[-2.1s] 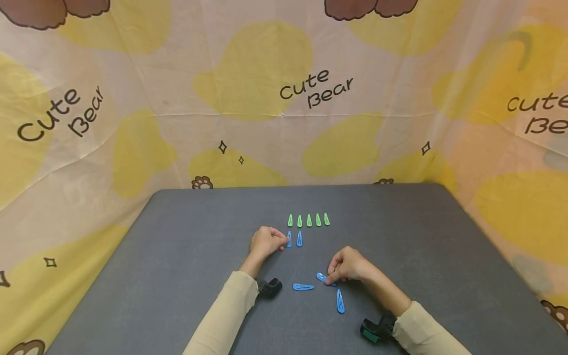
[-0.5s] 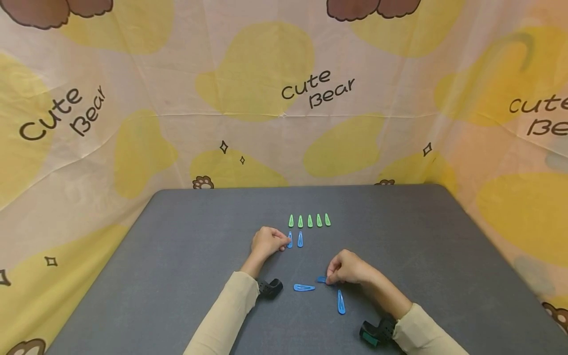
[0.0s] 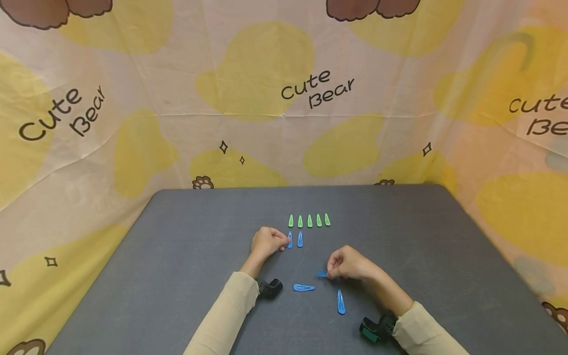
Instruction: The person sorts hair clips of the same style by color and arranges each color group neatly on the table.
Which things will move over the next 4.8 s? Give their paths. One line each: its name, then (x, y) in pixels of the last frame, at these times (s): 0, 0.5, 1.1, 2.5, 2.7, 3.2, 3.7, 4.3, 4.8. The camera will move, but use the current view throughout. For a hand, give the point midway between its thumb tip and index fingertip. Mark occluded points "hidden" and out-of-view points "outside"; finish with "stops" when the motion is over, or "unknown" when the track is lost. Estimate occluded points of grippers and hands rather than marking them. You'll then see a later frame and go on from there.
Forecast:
blue snap hair clip: (326, 274) (325, 269) (323, 262) (314, 248) (313, 245) (312, 242) stops
right hand: (327, 277) (323, 266) (320, 259) (311, 243) (311, 241) stops

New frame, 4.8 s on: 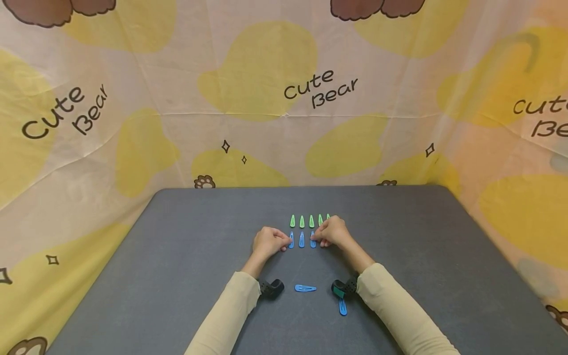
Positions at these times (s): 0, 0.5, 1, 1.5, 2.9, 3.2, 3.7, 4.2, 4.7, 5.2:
right hand: (310, 239) (310, 239) (313, 240) (317, 248) (332, 278) (335, 284) (337, 293) (341, 298) stops

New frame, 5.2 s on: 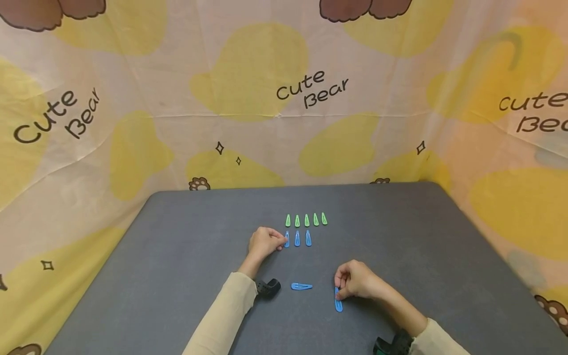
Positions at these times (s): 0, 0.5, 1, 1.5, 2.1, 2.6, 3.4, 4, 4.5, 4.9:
blue snap hair clip: (338, 300) (338, 296) (335, 290) (332, 281) (329, 265) (327, 257) (322, 245) (320, 239) stops
right hand: (335, 295) (334, 291) (331, 285) (328, 276) (325, 261) (322, 252) (317, 240) (316, 234) stops

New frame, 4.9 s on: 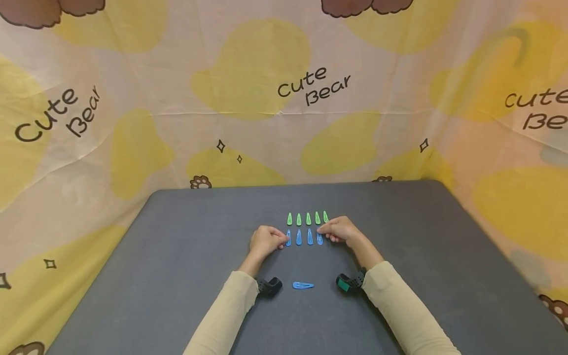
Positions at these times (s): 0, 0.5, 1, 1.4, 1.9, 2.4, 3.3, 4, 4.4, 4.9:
right hand: (316, 233) (318, 233) (320, 234) (320, 234) (320, 235) (320, 237) (316, 251) (310, 266) (307, 273) (305, 282)

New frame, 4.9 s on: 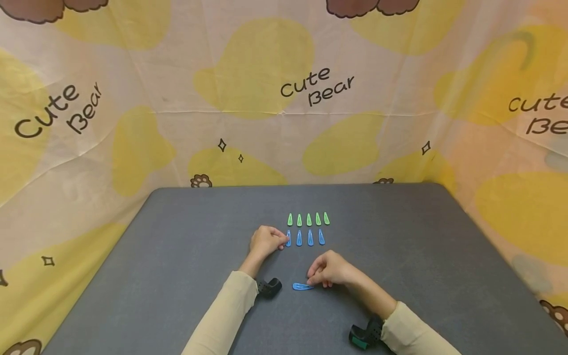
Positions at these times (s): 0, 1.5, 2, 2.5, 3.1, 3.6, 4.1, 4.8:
blue snap hair clip: (303, 287) (303, 286) (303, 286) (305, 285) (306, 281) (315, 277) (317, 272) (327, 254)
right hand: (306, 283) (305, 289) (306, 289) (308, 287) (308, 281) (310, 275) (313, 267) (324, 250)

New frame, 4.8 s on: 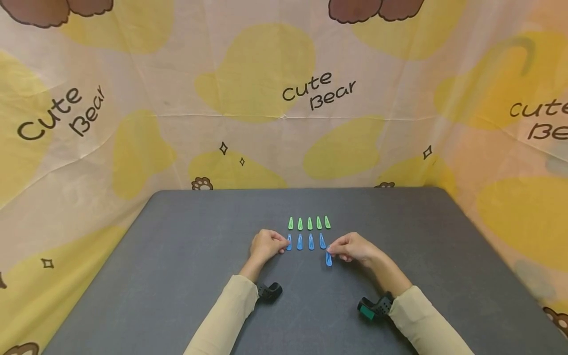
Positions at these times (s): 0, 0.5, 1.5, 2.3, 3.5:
blue snap hair clip: (328, 257) (332, 249) (331, 241) stops
right hand: (325, 254) (328, 245) (328, 239) stops

